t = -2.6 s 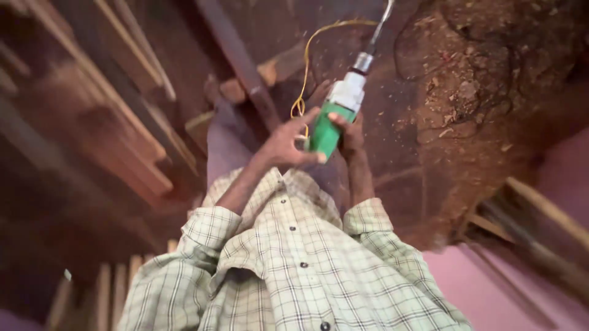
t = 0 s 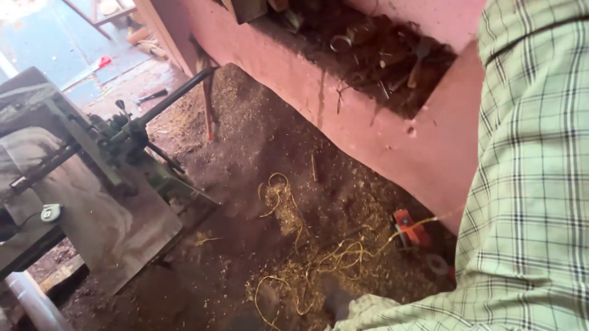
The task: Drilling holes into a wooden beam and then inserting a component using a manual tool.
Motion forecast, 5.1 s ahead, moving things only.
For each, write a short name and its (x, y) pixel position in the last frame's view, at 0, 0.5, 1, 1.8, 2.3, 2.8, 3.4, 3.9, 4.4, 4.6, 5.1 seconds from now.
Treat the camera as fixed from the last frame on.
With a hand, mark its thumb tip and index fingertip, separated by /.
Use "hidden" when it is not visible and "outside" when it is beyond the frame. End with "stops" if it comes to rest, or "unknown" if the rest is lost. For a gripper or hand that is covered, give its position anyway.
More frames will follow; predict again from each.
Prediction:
right hand: (406, 49)/(398, 52) (357, 93)/(352, 95) (333, 130)/(330, 132) (255, 264)/(252, 271) outside outside outside outside outside outside outside

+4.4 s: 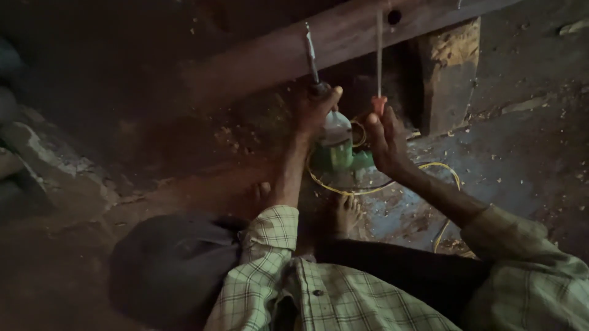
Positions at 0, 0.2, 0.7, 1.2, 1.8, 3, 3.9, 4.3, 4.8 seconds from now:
metal file with red handle: (379, 74) (359, 63) (352, 52) (343, 36) hidden hidden hidden hidden hidden
left hand: (337, 88)/(331, 100) (340, 78)/(321, 88) (339, 74)/(321, 76) (342, 74)/(331, 77) (340, 77)/(334, 73) (337, 74)/(326, 66) (342, 76)/(331, 66) (340, 77)/(326, 73) (338, 82)/(331, 68)
right hand: (373, 115)/(364, 112) (370, 107)/(365, 97) (368, 79)/(366, 61) (348, 77)/(345, 41) (352, 60)/(340, 36) (337, 70)/(334, 53) (341, 69)/(336, 53) (372, 67)/(367, 50) (341, 66)/(340, 53)

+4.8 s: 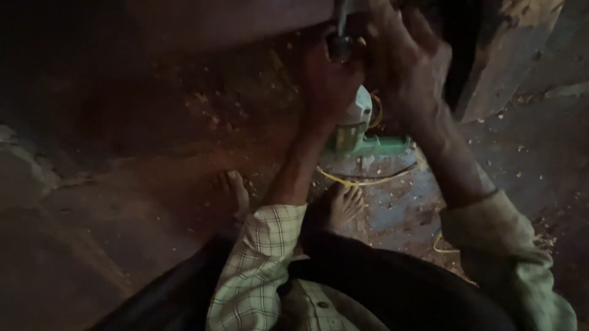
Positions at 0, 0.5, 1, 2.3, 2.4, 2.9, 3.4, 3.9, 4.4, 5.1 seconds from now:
left hand: (359, 53)/(352, 32) (360, 41)/(348, 27) (357, 44)/(347, 41) (354, 43)/(347, 26) (361, 43)/(347, 26) (360, 45)/(349, 34) (361, 44)/(353, 30) (359, 50)/(349, 36) (358, 46)/(353, 43) (369, 51)/(358, 38)
right hand: (374, 30)/(377, 9) (363, 23)/(361, 18) (362, 23)/(362, 14) (366, 22)/outside (363, 24)/outside (357, 17)/outside (353, 0)/outside (348, 5)/outside (359, 34)/outside (359, 6)/outside

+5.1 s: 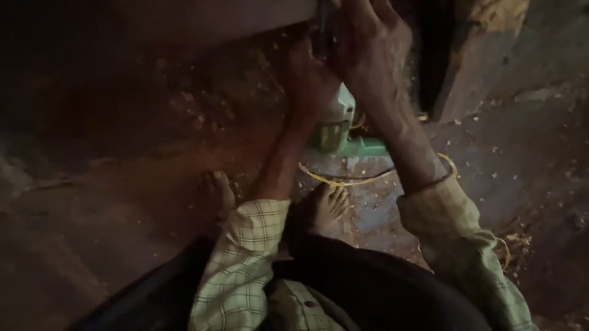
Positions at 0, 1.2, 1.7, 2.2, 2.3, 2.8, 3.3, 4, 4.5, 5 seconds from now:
green and silver electric drill: (339, 109) (337, 104) (339, 100) (343, 106) (337, 95) (343, 105) (340, 110) (336, 104) (343, 103) (321, 104)
left hand: (355, 54)/(344, 42) (351, 56)/(342, 38) (351, 53)/(345, 44) (353, 47)/(342, 34) (357, 52)/(347, 39) (346, 47)/(338, 39) (350, 41)/(336, 28) (346, 49)/(335, 33) (352, 38)/(343, 43) (353, 50)/(344, 54)

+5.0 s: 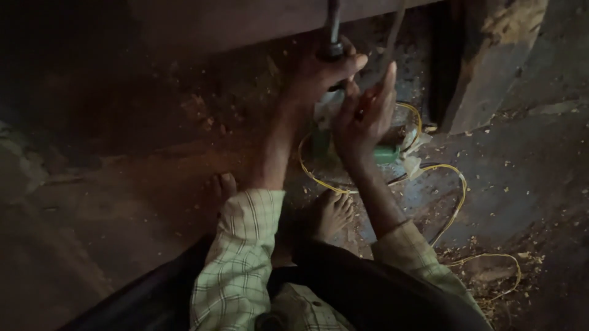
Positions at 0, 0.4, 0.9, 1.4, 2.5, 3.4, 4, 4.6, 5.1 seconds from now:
green and silver electric drill: (328, 112) (340, 115) (338, 109) (359, 107) (364, 105) (395, 76) (366, 84) stops
metal file with red handle: (391, 48) (406, 45) (401, 47) (396, 27) outside outside outside outside outside
left hand: (362, 61)/(353, 64) (364, 46)/(348, 56) (365, 56)/(356, 69) (368, 47)/(354, 39) (344, 58)/(326, 56) (480, 22)/(450, 10) (296, 5)/(261, 6) outside outside
right hand: (354, 84)/(398, 67) (367, 89)/(405, 71) (363, 90)/(400, 73) (386, 80)/(404, 45) outside outside outside (390, 34)/outside (395, 37)/outside

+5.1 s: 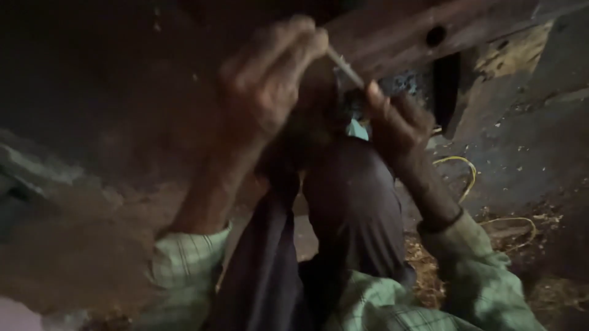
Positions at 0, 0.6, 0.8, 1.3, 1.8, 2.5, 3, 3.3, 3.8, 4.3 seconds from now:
metal file with red handle: (348, 71) (346, 57) (337, 50) (349, 49) (348, 70) (341, 37) (346, 57) (344, 60) (341, 58) (337, 38)
left hand: (319, 44)/(322, 31) (310, 40)/(314, 28) (309, 42)/(310, 32) (315, 54)/(322, 43) (314, 50)/(323, 37) (304, 28)/(313, 12) (312, 30)/(317, 15) (311, 38)/(317, 22) (300, 45)/(311, 27) (294, 53)/(303, 36)
right hand: (379, 93)/(373, 77) (375, 87)/(371, 67) (373, 103)/(365, 87) (376, 92)/(372, 72) (376, 88)/(374, 74) (370, 87)/(370, 69) (372, 83)/(365, 69) (366, 90)/(363, 76) (367, 85)/(368, 66) (360, 85)/(356, 66)

